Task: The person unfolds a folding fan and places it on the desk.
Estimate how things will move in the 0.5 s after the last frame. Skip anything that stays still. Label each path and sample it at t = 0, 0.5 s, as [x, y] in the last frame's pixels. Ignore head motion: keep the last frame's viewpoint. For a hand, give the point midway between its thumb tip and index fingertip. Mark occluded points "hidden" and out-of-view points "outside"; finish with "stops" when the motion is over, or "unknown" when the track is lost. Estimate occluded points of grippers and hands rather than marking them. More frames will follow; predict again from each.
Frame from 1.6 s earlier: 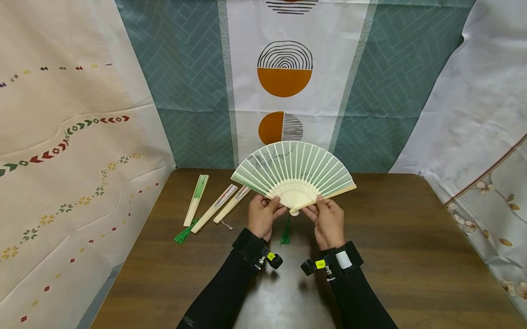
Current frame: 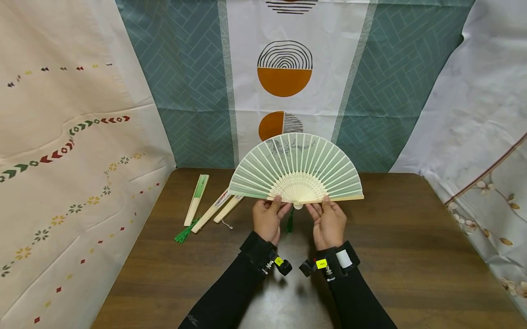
light green folding fan with green tassel: [296, 167] [313, 171]
left hand: [277, 192] [292, 194]
right hand: [321, 194] [338, 199]

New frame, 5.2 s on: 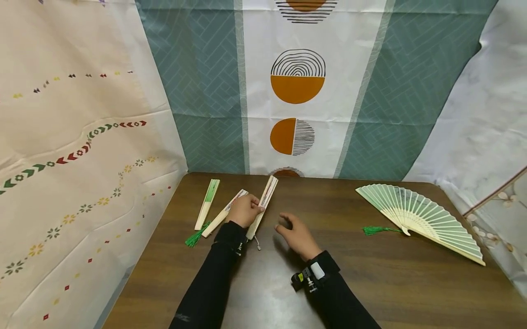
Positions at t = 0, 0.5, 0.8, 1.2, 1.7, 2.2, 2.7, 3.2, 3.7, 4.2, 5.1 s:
white red-blossom folding fan with small charm: [263, 207] [291, 202] [299, 204] [297, 204] [299, 198] [301, 193] [302, 191] [304, 187] [306, 182] [307, 179] [310, 176]
left hand: [258, 208] [287, 203] [294, 207] [293, 209] [294, 208] [291, 205] [289, 200] [287, 196] [285, 194] [284, 190] [282, 190]
right hand: [275, 220] [296, 197] [293, 204] [294, 208] [296, 207] [301, 204] [306, 202] [311, 200] [317, 198] [320, 197] [328, 196]

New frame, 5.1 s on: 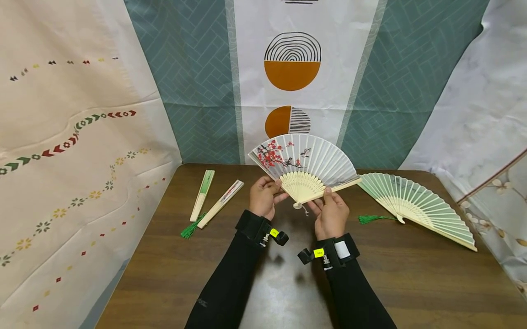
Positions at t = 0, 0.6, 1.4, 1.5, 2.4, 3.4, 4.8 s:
white red-blossom folding fan with small charm: [304, 168] [306, 165] [306, 162] [306, 162] [309, 160] [340, 180] [388, 236]
left hand: [277, 181] [279, 180] [279, 180] [278, 181] [280, 181] [306, 197] [346, 231]
right hand: [323, 187] [328, 187] [331, 187] [332, 187] [337, 188] [367, 213] [413, 276]

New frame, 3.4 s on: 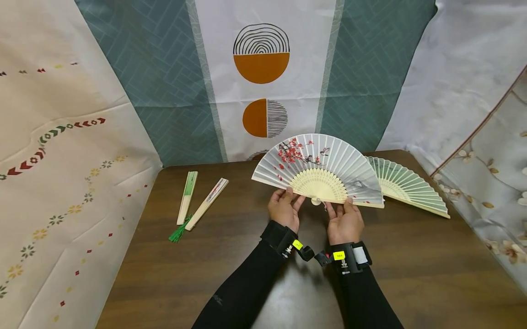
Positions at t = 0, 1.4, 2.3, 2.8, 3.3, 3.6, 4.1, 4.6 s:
white red-blossom folding fan with small charm: [319, 167] [368, 216] [368, 220] [365, 222] stops
white red-blossom folding fan: [207, 204] [207, 204] [207, 204] [207, 204] [207, 204] [207, 204] [216, 199] [233, 210]
left hand: [288, 188] [329, 216] [329, 220] [322, 217] [282, 200] [235, 183] [218, 207] [234, 211]
right hand: [347, 197] [394, 252] [396, 255] [399, 262] [385, 256] [303, 215] [255, 216] [256, 218]

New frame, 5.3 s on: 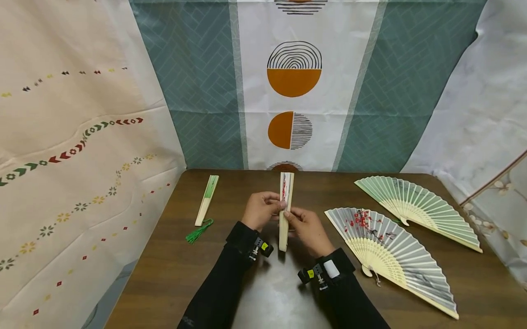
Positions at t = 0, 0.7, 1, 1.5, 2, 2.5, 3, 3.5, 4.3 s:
white red-blossom folding fan: [285, 211] [287, 208] [289, 205] [291, 201] [294, 196] [296, 192] [298, 187] [299, 185] [302, 181]
left hand: [284, 202] [284, 204] [282, 203] [280, 199] [276, 196] [273, 194] [271, 192] stops
right hand: [280, 211] [285, 214] [290, 211] [296, 208] [303, 204] [309, 202] [314, 200] [318, 201] [323, 201]

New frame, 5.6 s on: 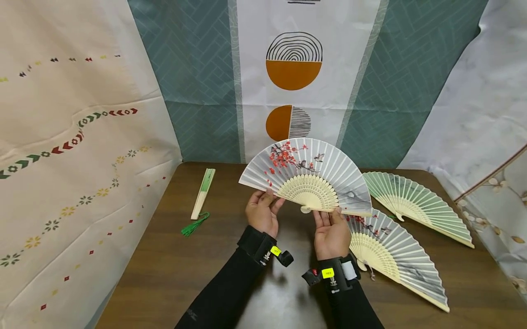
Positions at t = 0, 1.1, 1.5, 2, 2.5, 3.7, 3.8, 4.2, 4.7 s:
white red-blossom folding fan: [309, 173] [287, 241] [302, 256] [310, 257] [309, 257] [312, 254] stops
left hand: [267, 189] [246, 232] [260, 244] [268, 248] [268, 248] [226, 189] [219, 192] [205, 202] [205, 206]
right hand: [334, 206] [303, 279] [321, 296] [329, 301] [331, 304] [245, 201] [239, 202] [234, 208] [241, 204]

